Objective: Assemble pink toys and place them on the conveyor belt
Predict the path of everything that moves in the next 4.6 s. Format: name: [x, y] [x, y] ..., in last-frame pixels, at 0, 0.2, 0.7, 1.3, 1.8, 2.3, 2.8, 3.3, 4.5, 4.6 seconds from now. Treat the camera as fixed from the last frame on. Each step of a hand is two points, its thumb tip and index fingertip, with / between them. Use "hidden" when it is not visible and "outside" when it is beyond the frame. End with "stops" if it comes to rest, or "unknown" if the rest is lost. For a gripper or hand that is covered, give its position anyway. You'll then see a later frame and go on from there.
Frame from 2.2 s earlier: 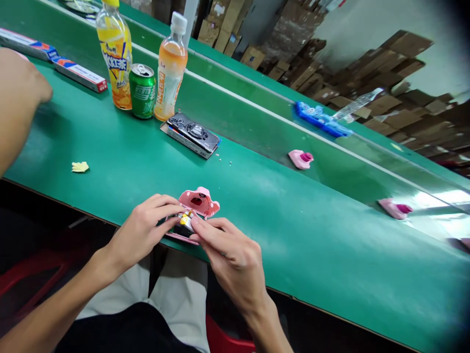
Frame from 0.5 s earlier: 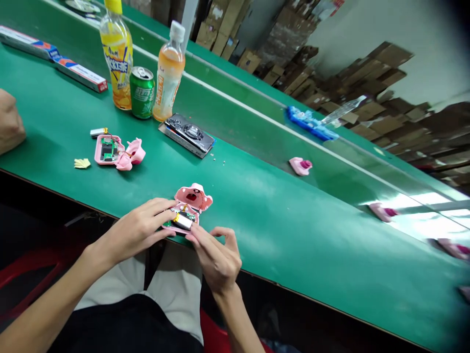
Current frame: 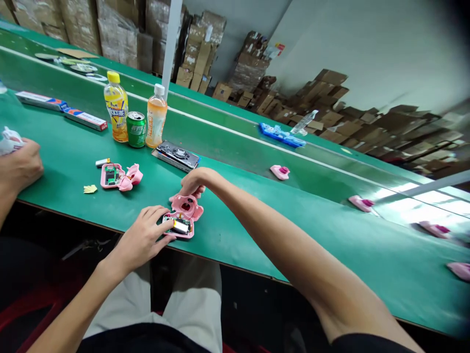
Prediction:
pink toy camera: [183, 217] [181, 218] [139, 192] [165, 195] [166, 189] [175, 187] [185, 192] [187, 190] [192, 196] [192, 197]
small silver battery: [180, 227] [179, 225] [162, 195] [179, 201] hidden hidden hidden hidden hidden hidden
left hand: [173, 233]/[175, 224] [173, 232]/[174, 222] [144, 171]/[154, 166] [158, 176]/[181, 180] [164, 163]/[185, 177] [174, 175]/[178, 184] [181, 186]/[184, 184] [182, 183]/[181, 183] [190, 207]/[190, 191] [188, 208]/[189, 194]
right hand: [170, 195]/[183, 192] [173, 207]/[189, 200] [175, 166]/[165, 164] [177, 182]/[169, 181] [175, 183]/[177, 158] [178, 189]/[185, 176] [187, 189]/[191, 188] [188, 201]/[192, 193] [199, 202]/[192, 192] [199, 206]/[193, 194]

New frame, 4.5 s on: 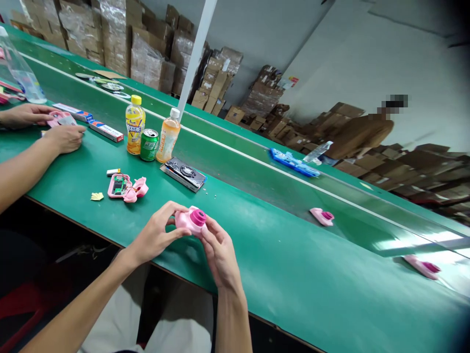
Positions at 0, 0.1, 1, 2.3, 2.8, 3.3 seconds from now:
pink toy camera: [192, 222] [192, 222] [245, 175] [264, 184] stops
pink toy camera: [128, 188] [128, 188] [128, 192] [201, 236] stops
small silver battery: [113, 172] [113, 172] hidden [168, 218] [165, 222] [164, 219]
left hand: [190, 229]/[192, 212] [187, 229]/[190, 214] [125, 173]/[125, 172] [172, 213]/[171, 209] [168, 222]/[173, 214] unknown
right hand: [200, 225]/[194, 212] [199, 229]/[194, 215] [238, 176]/[247, 177] [171, 218]/[167, 216] [170, 224]/[167, 219] [168, 222]/[171, 219]

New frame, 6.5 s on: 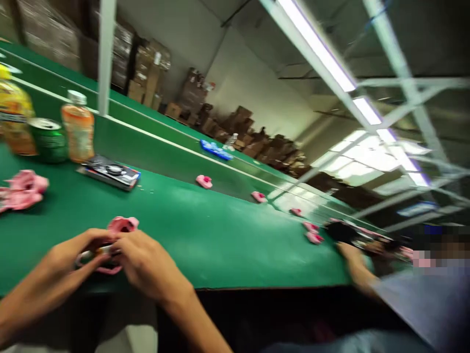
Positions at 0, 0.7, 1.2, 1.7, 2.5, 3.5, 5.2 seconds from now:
pink toy camera: [117, 240] [110, 243] [111, 241] [110, 242] [114, 244] [82, 220] [107, 219]
small silver battery: [95, 254] [102, 242] [96, 253] [97, 256] [104, 259] hidden hidden
right hand: [112, 256]/[108, 246] [114, 246]/[103, 246] [102, 261]/[98, 258] [99, 273]/[100, 252] [122, 210]/[136, 227] [77, 215]/[64, 210] [124, 221]/[129, 219]

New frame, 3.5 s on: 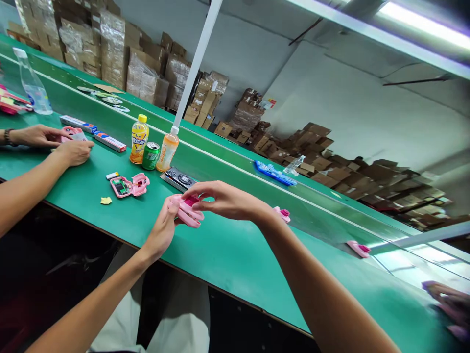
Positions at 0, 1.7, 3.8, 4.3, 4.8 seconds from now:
pink toy camera: [188, 210] [198, 214] [251, 198] stops
pink toy camera: [129, 185] [129, 185] hidden hidden [181, 232]
small silver battery: [112, 176] hidden hidden hidden [164, 215]
left hand: [178, 197]/[185, 197] [191, 208]/[182, 206] unknown
right hand: [192, 206]/[181, 201] [205, 219]/[202, 220] unknown

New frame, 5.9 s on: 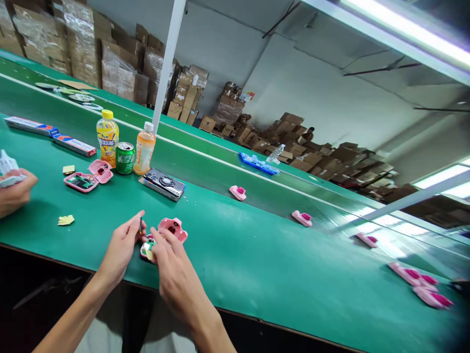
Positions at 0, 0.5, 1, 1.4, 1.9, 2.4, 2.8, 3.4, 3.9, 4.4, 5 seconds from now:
pink toy camera: [163, 238] [163, 240] [164, 242] [164, 243] [167, 241] [169, 241] [170, 241] [171, 246] [167, 246] [145, 219] [126, 208]
small silver battery: [141, 227] [153, 225] [162, 241] [161, 244] [159, 243] [163, 251] [165, 252] [168, 258] [164, 254] hidden hidden
left hand: [143, 215]/[146, 211] [155, 225]/[156, 220] [162, 245]/[171, 243] [160, 245]/[169, 239] [162, 246]/[168, 234] [158, 241]/[162, 244] [161, 258]/[167, 245] [158, 265]/[166, 252] [155, 266]/[162, 255] [115, 212]/[139, 200] [95, 195]/[122, 196]

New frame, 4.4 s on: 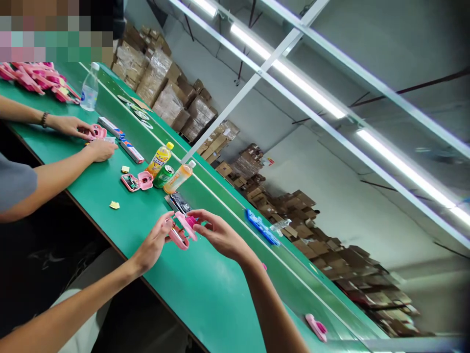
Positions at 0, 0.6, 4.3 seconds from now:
pink toy camera: [181, 230] [175, 217] [222, 216]
pink toy camera: [137, 181] [137, 181] [162, 240]
left hand: [172, 217]/[176, 214] [167, 201]/[169, 206] [151, 224]/[151, 218]
right hand: [193, 224]/[185, 216] [187, 204]/[182, 200] [174, 232]/[175, 221]

